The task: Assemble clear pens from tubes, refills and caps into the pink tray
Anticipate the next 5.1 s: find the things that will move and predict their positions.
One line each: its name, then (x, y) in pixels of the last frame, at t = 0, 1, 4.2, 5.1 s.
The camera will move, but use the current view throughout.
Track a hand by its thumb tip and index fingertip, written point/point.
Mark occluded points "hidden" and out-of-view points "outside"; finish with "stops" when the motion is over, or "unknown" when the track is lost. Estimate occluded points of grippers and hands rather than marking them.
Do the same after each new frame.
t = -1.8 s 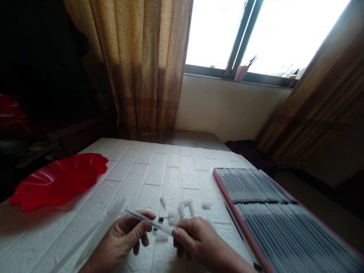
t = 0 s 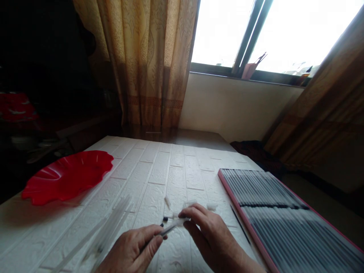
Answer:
clear pen with black refill: (165, 231) (167, 242) hidden hidden
left hand: (164, 238)/(166, 250) (161, 246)/(154, 265) unknown
right hand: (186, 222)/(178, 222) (178, 241)/(171, 247) (310, 210)/(300, 204) (200, 204)/(194, 207)

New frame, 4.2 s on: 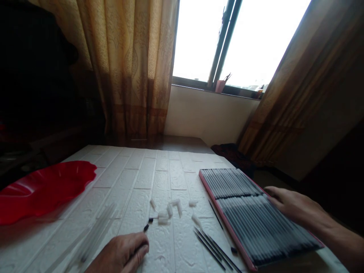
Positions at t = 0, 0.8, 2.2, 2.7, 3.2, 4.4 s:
clear pen tube: hidden hidden (138, 232) (138, 233) (153, 237) (151, 223)
black ink refill: hidden hidden (168, 235) (155, 261) (167, 252) hidden
right hand: (264, 195)/(259, 192) (181, 202)/(177, 206) (174, 248)/(163, 237) outside/(153, 269) (169, 219)/(156, 235) (163, 225)/(162, 223)

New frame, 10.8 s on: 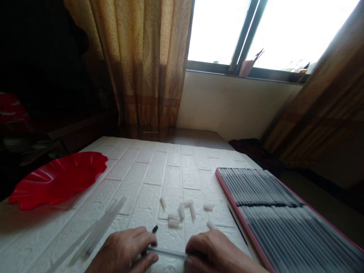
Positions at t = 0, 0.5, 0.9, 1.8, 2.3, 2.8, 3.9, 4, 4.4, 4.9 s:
clear pen tube: (168, 253) (190, 215) (192, 210) (184, 226) (183, 227) (182, 239) (177, 244) (178, 242) (184, 237) (266, 212)
translucent pen cap: (173, 224) (173, 224) (171, 224) (164, 224) (164, 226) (165, 238) hidden hidden (165, 239) (243, 201)
left hand: (150, 251)/(155, 246) (151, 233)/(159, 231) (166, 229)/(174, 226) (154, 228)/(165, 223) (155, 228)/(166, 225) (164, 242)/(171, 238) (166, 249)/(173, 254) (167, 248)/(175, 249) (172, 248)/(170, 239) (157, 224)/(155, 228)
right hand: (191, 265)/(188, 270) (204, 231)/(201, 238) (209, 217)/(197, 220) (201, 229)/(200, 242) (201, 230)/(201, 243) (199, 244)/(196, 252) (190, 248)/(189, 256) (192, 248)/(188, 251) (207, 238)/(200, 241) (292, 224)/(281, 222)

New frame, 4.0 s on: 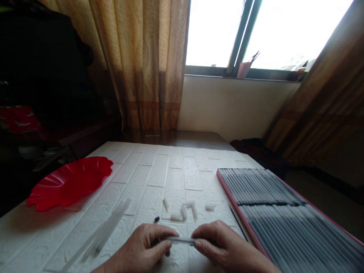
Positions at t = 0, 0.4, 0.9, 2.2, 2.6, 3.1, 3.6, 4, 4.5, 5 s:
clear pen tube: (181, 240) (186, 235) (266, 211) hidden hidden hidden hidden hidden hidden hidden
clear pen tube: hidden hidden hidden hidden hidden hidden hidden (152, 218) (174, 234) (178, 248)
black ink refill: hidden hidden hidden hidden hidden (222, 224) (217, 216) (223, 216) (221, 221) (194, 239)
black pen end plug: (156, 219) (156, 219) (156, 219) (156, 219) (156, 221) (163, 233) (163, 233) (163, 233) hidden hidden
translucent pen cap: hidden (168, 237) (244, 200) hidden hidden hidden hidden hidden hidden hidden
left hand: (171, 245)/(178, 247) (176, 245)/(174, 238) (161, 223)/(159, 227) (150, 223)/(153, 219) (150, 221)/(156, 221) (134, 206)/(133, 209) (130, 211)/(129, 215) (140, 199)/(152, 216) (174, 245)/(172, 242) (176, 253)/(178, 265)
right hand: (195, 245)/(191, 249) (209, 236)/(202, 239) (291, 221)/(282, 221) (239, 223)/(242, 236) (236, 236)/(234, 240) (229, 229)/(227, 236) (215, 219)/(209, 210) (219, 216)/(211, 212) (216, 218)/(207, 217) (191, 241)/(182, 221)

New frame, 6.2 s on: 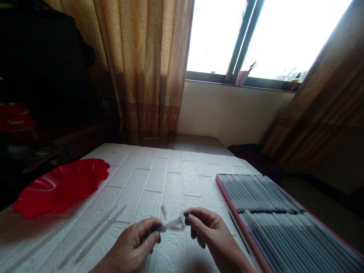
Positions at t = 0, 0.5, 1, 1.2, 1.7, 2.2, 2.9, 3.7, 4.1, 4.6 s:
clear pen tube: (167, 226) (168, 228) (169, 231) (170, 234) (169, 232) (169, 232) (167, 230) (167, 234) (167, 224) (154, 231)
black pen end plug: (186, 215) (183, 222) hidden hidden hidden (184, 230) (183, 227) (187, 226) (189, 225) (165, 263)
left hand: (160, 235)/(164, 237) (158, 236)/(165, 231) (159, 236)/(169, 231) (160, 239)/(173, 235) (159, 238)/(170, 234) (159, 237)/(169, 234) (158, 237)/(168, 234) (159, 238)/(169, 233) (159, 224)/(153, 229) (150, 209)/(155, 216)
right hand: (184, 216)/(181, 217) (182, 222)/(178, 219) (184, 223)/(184, 235) (185, 222)/(190, 244) (185, 228)/(189, 243) (186, 229)/(187, 237) (187, 227)/(188, 237) (183, 233)/(190, 261) (187, 222)/(192, 245) (177, 246)/(177, 264)

